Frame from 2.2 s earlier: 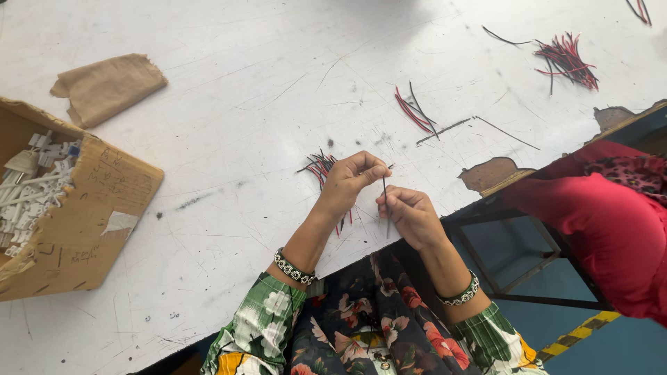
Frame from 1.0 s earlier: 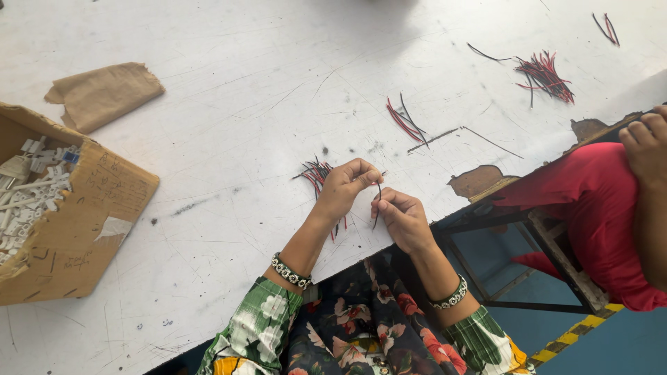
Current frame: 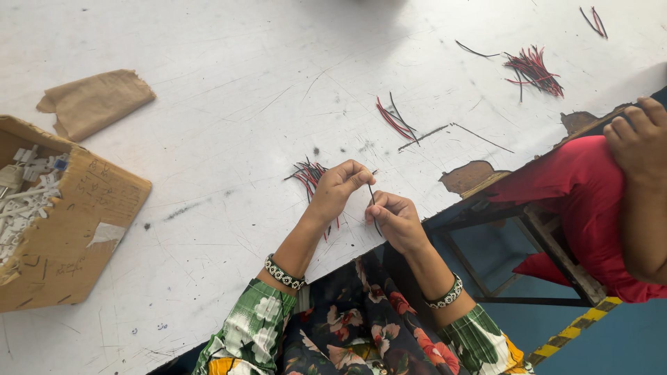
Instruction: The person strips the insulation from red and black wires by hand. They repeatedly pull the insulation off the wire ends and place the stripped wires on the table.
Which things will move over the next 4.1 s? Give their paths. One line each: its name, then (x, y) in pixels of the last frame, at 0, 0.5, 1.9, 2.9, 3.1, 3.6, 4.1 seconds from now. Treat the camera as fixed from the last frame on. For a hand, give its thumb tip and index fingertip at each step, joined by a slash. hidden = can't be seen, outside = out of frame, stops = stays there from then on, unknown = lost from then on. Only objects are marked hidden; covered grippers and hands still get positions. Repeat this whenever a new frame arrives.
short black wire: (373, 206) (374, 205) (410, 163) (397, 163) (397, 161) (391, 158) (392, 155)
left hand: (367, 171)/(370, 180) (367, 171)/(370, 181) (387, 193)/(382, 193) (380, 188)/(377, 185) stops
right hand: (374, 208)/(373, 214) (369, 212)/(380, 214) (407, 163)/(408, 169) (389, 173)/(385, 171) (386, 177)/(385, 168) (386, 175)/(385, 161) (383, 175)/(382, 168)

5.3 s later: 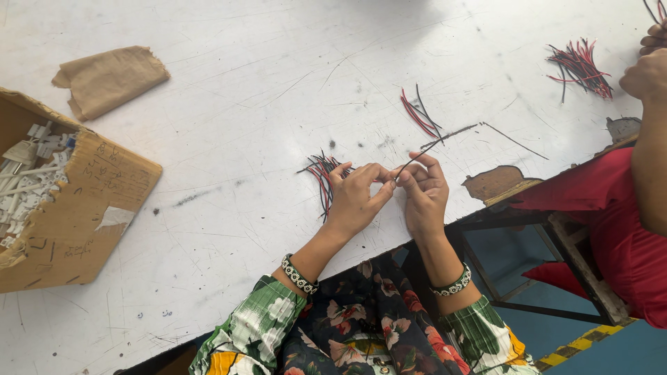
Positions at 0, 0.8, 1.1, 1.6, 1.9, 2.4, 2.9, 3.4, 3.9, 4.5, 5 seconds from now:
short black wire: (418, 155) (411, 156) (405, 162) (417, 154) (460, 120) (430, 107) (421, 109) stops
short black wire: hidden hidden hidden hidden hidden hidden hidden hidden (377, 163) (370, 184) (384, 197)
left hand: (394, 184)/(390, 183) (394, 185)/(392, 182) (393, 185)/(391, 181) (389, 180)/(389, 182) (372, 159)/(376, 160) (374, 158)/(373, 159) (368, 154)/(369, 155) (361, 154)/(363, 154) (354, 146)/(359, 148) (369, 157)/(369, 160) (376, 163)/(378, 169)
right hand: (401, 173)/(409, 155) (401, 172)/(410, 150) (399, 173)/(410, 151) (411, 170)/(411, 151) (443, 143)/(445, 137) (447, 118)/(446, 115) (386, 159)/(384, 153) (385, 182)/(387, 178) (396, 179)/(397, 178) (373, 204)/(368, 201) (377, 215)/(388, 215)

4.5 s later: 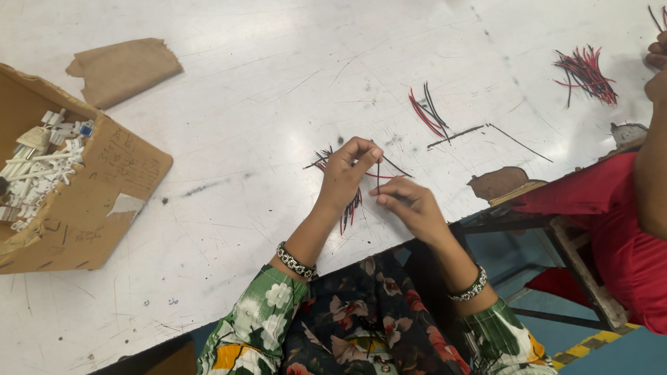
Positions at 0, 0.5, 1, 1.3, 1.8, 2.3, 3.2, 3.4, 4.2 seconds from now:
short black wire: (378, 179) (392, 192) stops
left hand: (378, 152)/(378, 156) (385, 159)/(387, 164) (388, 160)/(390, 166) (390, 163)/(392, 169) (388, 161)/(390, 169) (388, 161)/(388, 167) stops
right hand: (380, 199)/(375, 196) (384, 210)/(395, 211) (395, 204)/(395, 207) (390, 208)/(399, 210) (398, 198)/(391, 203) (395, 200)/(391, 205) (391, 207)/(392, 211) (391, 207)/(394, 208) (389, 206)/(395, 204)

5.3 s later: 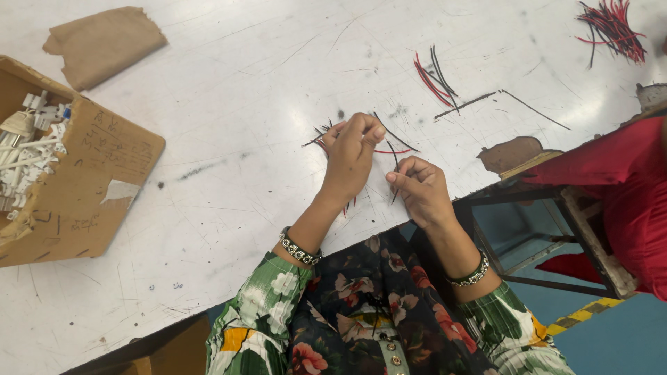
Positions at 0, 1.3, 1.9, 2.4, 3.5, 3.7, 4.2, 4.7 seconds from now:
short black wire: (397, 169) (445, 132) (422, 144) (436, 123) (423, 127) (430, 127) (435, 127) (429, 120)
left hand: (382, 128)/(380, 134) (406, 161)/(402, 160) stops
right hand: (391, 175)/(401, 177) (438, 138)/(437, 144) (416, 148)/(420, 144) (417, 148)/(420, 126) (417, 147)/(424, 126) stops

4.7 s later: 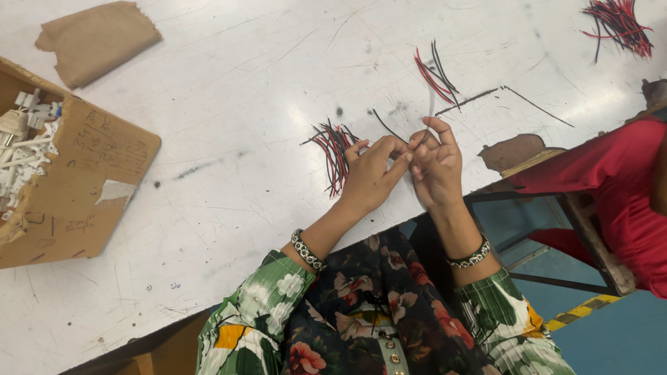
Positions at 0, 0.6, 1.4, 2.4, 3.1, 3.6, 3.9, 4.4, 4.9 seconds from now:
short black wire: (430, 117) (458, 123) (457, 101) (434, 125) (435, 124) (471, 78) (473, 59) (455, 69) (455, 69)
left hand: (410, 158)/(406, 157) (405, 148)/(403, 150) (403, 139)/(399, 135) (411, 151)/(406, 149) (410, 150)/(407, 154) (408, 142)/(410, 145) (408, 142)/(409, 141) (387, 124)/(389, 124) (354, 105)/(361, 109)
right hand: (419, 146)/(426, 120) (428, 138)/(431, 130) (457, 117)/(450, 121) (419, 139)/(414, 143) (419, 138)/(415, 143) (478, 87)/(485, 89) (475, 82)/(482, 82) (467, 85)/(470, 87) (395, 132)/(399, 131)

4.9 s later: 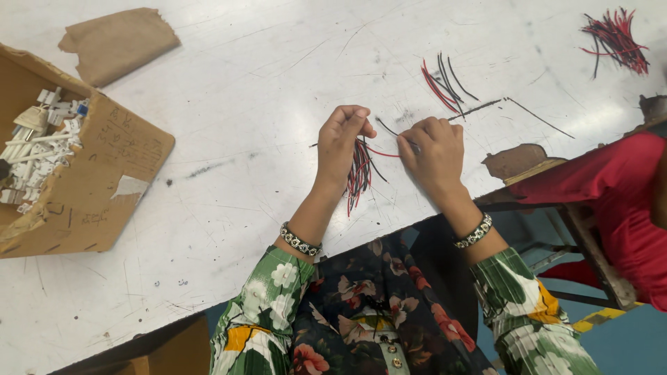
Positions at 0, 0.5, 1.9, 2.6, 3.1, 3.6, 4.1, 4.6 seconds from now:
short black wire: (392, 131) (407, 137) (418, 190) (421, 186) (428, 177) (422, 187) (417, 175) (414, 186)
left hand: (362, 110)/(369, 114) (379, 118)/(378, 119) (413, 160)/(412, 164) (409, 155)/(408, 158) (407, 149)/(407, 155) stops
right hand: (400, 137)/(404, 136) (407, 144)/(410, 141) (410, 188)/(418, 190) (414, 180)/(413, 186) (419, 174)/(411, 179) (418, 175)/(414, 182) (413, 171)/(405, 178) (409, 176)/(409, 179)

